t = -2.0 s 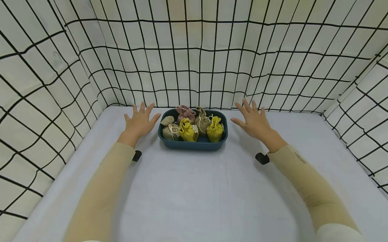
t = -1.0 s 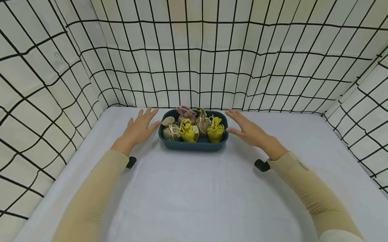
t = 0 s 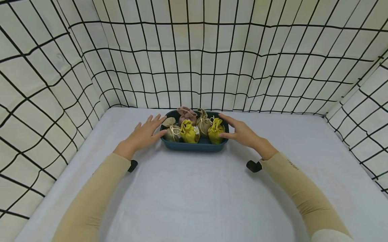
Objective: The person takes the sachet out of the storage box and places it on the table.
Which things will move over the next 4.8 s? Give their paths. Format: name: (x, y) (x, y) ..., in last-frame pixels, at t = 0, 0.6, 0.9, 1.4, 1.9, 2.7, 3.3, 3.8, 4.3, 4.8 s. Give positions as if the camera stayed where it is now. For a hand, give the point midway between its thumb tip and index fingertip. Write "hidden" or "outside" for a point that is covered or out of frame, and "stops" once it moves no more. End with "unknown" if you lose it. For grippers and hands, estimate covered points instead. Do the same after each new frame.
yellow drawstring sachet: (216, 132) (216, 132) (216, 132) (215, 132) (215, 133) (215, 132) (215, 128) (219, 125) (224, 120) (231, 118)
right hand: (211, 125) (207, 125) (206, 127) (205, 129) (205, 129) (204, 127) (207, 123) (211, 119) (215, 115) (223, 114)

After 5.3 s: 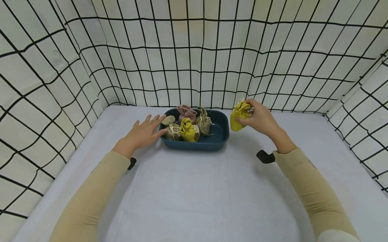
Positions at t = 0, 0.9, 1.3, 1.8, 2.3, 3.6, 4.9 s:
yellow drawstring sachet: (240, 117) (253, 117) (258, 118) (265, 117) (270, 119) (279, 119) (276, 119)
right hand: (232, 113) (246, 113) (250, 113) (258, 113) (263, 113) (272, 113) (271, 113)

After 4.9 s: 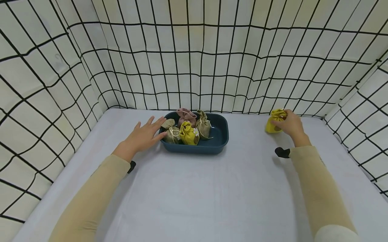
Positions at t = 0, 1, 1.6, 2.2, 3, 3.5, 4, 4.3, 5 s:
right hand: (270, 116) (269, 116) (269, 117) (272, 119) (279, 118) (273, 112) (263, 110) (258, 112) (236, 120)

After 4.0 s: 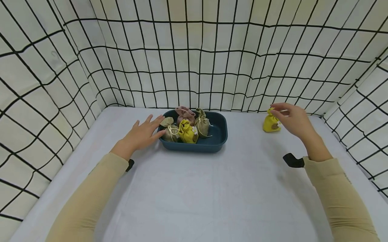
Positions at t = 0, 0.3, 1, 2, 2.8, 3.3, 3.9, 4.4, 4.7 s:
right hand: (262, 109) (257, 110) (235, 118) (209, 125) (192, 129) (186, 129) (182, 129) (180, 131) (182, 132)

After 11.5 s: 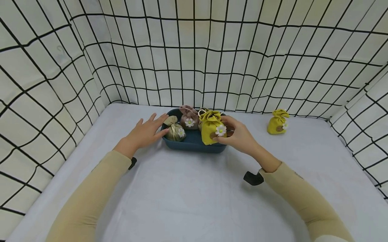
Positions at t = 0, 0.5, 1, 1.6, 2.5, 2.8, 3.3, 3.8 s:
yellow drawstring sachet: (212, 128) (221, 131) (241, 129) (262, 127) (281, 121) (286, 120) (291, 119) (295, 119)
right hand: (207, 129) (216, 133) (236, 132) (257, 130) (274, 124) (277, 123) (283, 121) (288, 120)

